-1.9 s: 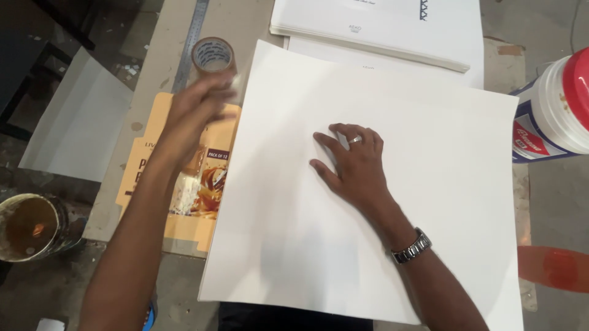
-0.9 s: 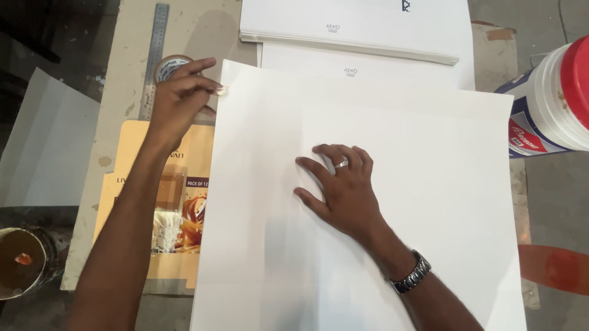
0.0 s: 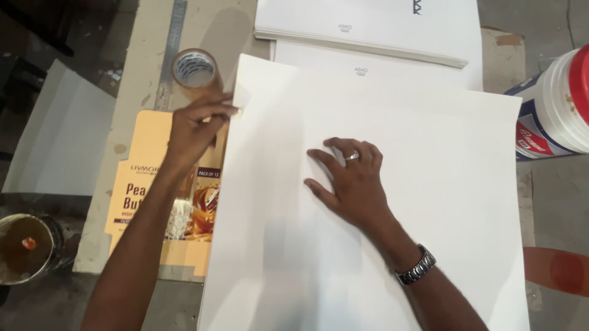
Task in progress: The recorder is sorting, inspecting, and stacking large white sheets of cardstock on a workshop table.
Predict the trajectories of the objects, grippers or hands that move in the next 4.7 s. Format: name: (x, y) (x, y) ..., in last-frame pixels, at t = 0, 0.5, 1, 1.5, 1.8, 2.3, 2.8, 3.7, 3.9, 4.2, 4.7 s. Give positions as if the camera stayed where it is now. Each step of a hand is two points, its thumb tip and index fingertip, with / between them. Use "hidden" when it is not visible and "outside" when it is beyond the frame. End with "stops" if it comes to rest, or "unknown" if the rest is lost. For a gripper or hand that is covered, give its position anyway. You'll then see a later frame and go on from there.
left hand: (221, 119)/(233, 110) (202, 243)/(214, 233) (199, 322)/(191, 324) outside (173, 303)/(204, 299) (170, 309)/(202, 312) (203, 237)/(218, 235) (169, 239)/(158, 216) (166, 234)/(165, 217) (216, 108)/(223, 87) (231, 69)/(239, 57)

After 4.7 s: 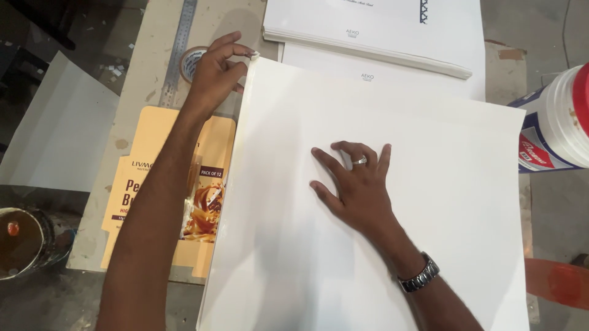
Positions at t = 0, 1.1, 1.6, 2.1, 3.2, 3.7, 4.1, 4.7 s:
left hand: (244, 69)/(252, 57) (222, 159)/(235, 153) (196, 300)/(203, 300) (192, 300)/(202, 299) (235, 80)/(248, 71) (237, 63)/(251, 60) (234, 92)/(247, 83) outside/(321, 270)
right hand: (313, 185)/(316, 154) (312, 185)/(317, 153) (315, 184)/(318, 154) (315, 185)/(319, 155) (313, 185)/(317, 152) (312, 186)/(316, 153) (313, 189)/(318, 155) (331, 216)/(329, 190)

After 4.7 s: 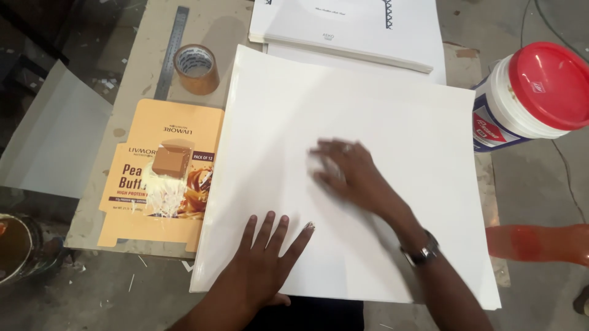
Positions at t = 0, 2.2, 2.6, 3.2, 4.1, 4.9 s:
large white cardstock sheet: (345, 179) outside hidden hidden hidden hidden
right hand: (315, 180)/(312, 160) (345, 52)/(338, 33) (315, 161)/(317, 144) (300, 176)/(301, 147) stops

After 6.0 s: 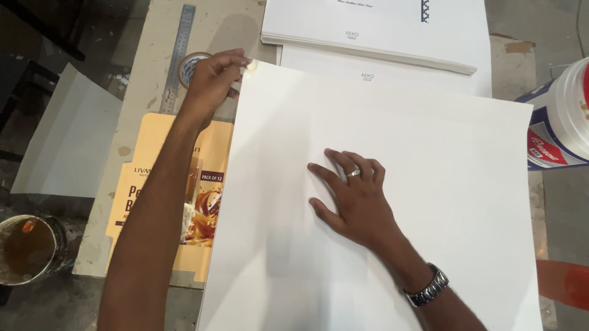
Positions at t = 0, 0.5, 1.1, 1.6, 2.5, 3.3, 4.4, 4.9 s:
large white cardstock sheet: (373, 213) (373, 213) (373, 213) (373, 213) (373, 213) (373, 213) (361, 218) (358, 213)
left hand: (237, 72)/(249, 65) (224, 150)/(238, 141) (200, 308)/(210, 310) (194, 308)/(214, 295) (235, 108)/(248, 100) (231, 156)/(237, 156) outside/(299, 289) outside/(332, 322)
right hand: (313, 202)/(313, 168) (313, 200)/(313, 168) (316, 206)/(316, 174) (317, 204)/(317, 172) (312, 204)/(314, 170) (311, 203)/(313, 171) outside/(327, 279) (381, 320)/(354, 295)

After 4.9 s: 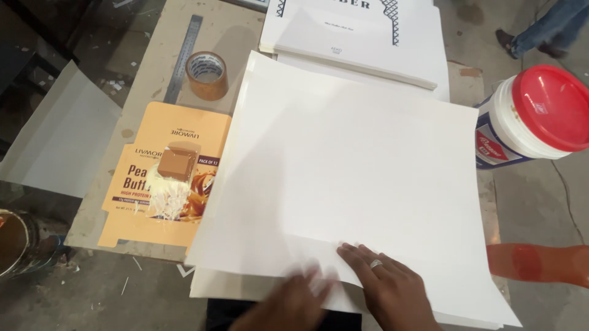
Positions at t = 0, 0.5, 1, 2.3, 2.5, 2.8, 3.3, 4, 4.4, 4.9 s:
large white cardstock sheet: (350, 179) (363, 60) (357, 33) outside outside stops
large white cardstock sheet: (248, 288) (248, 288) (248, 288) (248, 288) (248, 288) (248, 288) (343, 176) (337, 192) stops
left hand: (313, 299)/(324, 276) (318, 276)/(303, 244) (317, 279)/(310, 262) (306, 273)/(299, 249) (280, 268)/(273, 251) (105, 51)/outside (248, 183)/(224, 142) (234, 199)/(197, 155) (235, 196)/(194, 152) (234, 194)/(189, 150)
right hand: (367, 269)/(344, 246) (366, 81)/(354, 65) (365, 68)/(351, 58) (340, 67)/(339, 44) (321, 55)/(316, 23) (315, 34)/(314, 26) (296, 92)/(298, 78) (262, 167)/(261, 142) (260, 173)/(262, 141) (259, 172)/(262, 142)

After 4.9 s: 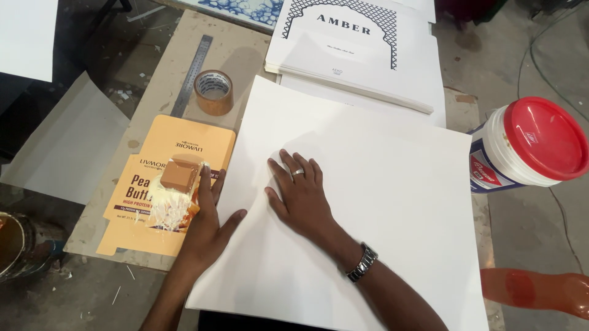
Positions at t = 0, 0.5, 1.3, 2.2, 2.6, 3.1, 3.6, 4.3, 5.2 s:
large white cardstock sheet: (26, 39) (26, 39) (26, 39) (26, 39) (20, 38) outside outside (265, 149) (321, 136)
large white cardstock sheet: (345, 213) (349, 212) (310, 165) stops
left hand: (243, 211)/(203, 166) (243, 207)/(203, 161) (140, 152)/(89, 142) (53, 104)/(3, 132) (30, 81)/(3, 108) outside (94, 17)/outside (304, 211)/(304, 164) (299, 254)/(306, 198)
right hand: (269, 191)/(273, 161) (266, 190)/(264, 166) (175, 150)/(169, 139) (86, 114)/(85, 93) (58, 101)/(35, 66) outside (91, 64)/(100, 54) (271, 233)/(260, 226) (357, 239)/(339, 242)

